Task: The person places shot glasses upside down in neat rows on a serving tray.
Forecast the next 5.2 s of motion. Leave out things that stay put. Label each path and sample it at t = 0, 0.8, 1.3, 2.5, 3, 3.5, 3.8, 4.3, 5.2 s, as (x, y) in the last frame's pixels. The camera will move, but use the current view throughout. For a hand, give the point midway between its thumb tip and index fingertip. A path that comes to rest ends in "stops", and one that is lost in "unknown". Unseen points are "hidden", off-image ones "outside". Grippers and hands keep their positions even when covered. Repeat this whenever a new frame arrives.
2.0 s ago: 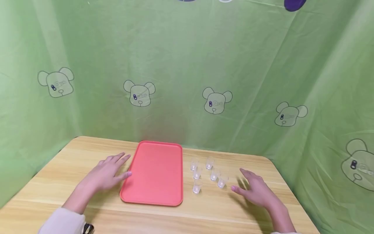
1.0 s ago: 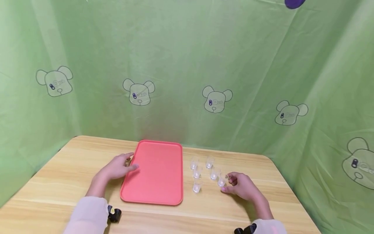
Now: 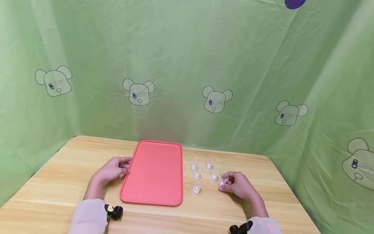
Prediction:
clear shot glass: (222, 180) (223, 180) (224, 171) (187, 151) (171, 151) (156, 151) (151, 153) (149, 156) (147, 157)
right hand: (229, 183) (229, 184) (230, 173) (194, 157) (181, 155) (168, 155) (164, 155) (162, 156) (155, 154)

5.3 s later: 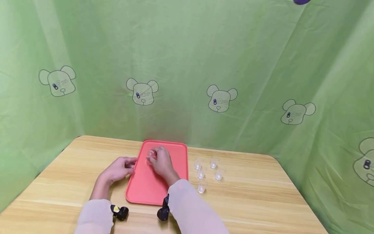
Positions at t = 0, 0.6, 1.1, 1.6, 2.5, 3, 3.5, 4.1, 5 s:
right hand: (159, 153) (159, 153) (160, 149) (172, 134) (206, 127) (219, 134) (227, 146) (228, 161) (228, 179)

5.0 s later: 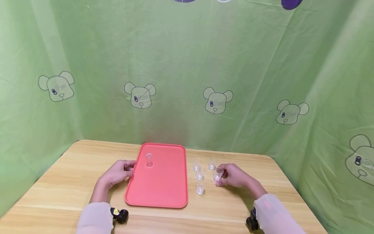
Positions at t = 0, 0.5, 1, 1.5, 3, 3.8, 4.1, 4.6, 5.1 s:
clear shot glass: (218, 174) (218, 174) (217, 174) (220, 171) (194, 149) (179, 148) (175, 149) (170, 149) (165, 150)
right hand: (226, 179) (226, 179) (226, 179) (226, 174) (203, 155) (189, 152) (185, 152) (179, 152) (174, 150)

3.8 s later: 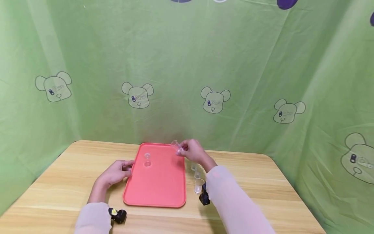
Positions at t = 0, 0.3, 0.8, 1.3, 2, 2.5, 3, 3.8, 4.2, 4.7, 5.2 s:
clear shot glass: (176, 148) (173, 148) (167, 149) (163, 149) (160, 156) (159, 159) stops
right hand: (187, 152) (183, 152) (177, 151) (172, 150) (167, 152) (166, 155) (166, 156) (166, 155) (167, 145) (181, 136) (197, 136)

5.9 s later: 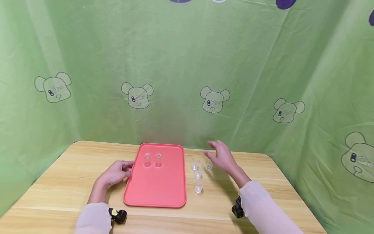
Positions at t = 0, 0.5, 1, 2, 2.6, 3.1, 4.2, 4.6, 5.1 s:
clear shot glass: (210, 164) (210, 164) (210, 164) (210, 163) (210, 162) (209, 154) (184, 140) (175, 142) (173, 146)
right hand: (214, 147) (219, 155) (220, 160) (218, 166) (218, 165) (216, 158) (193, 145) (186, 146) (183, 149)

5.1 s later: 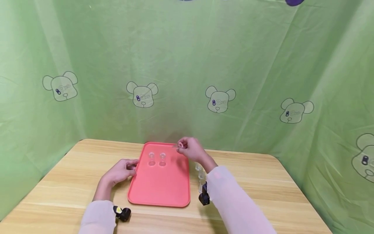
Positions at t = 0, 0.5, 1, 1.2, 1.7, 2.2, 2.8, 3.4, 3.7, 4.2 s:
clear shot glass: (177, 146) (175, 151) (173, 157) (172, 158) stops
right hand: (187, 148) (184, 150) (181, 155) (181, 156) (181, 158) (181, 158) (185, 150) (198, 150) (206, 153) (215, 161)

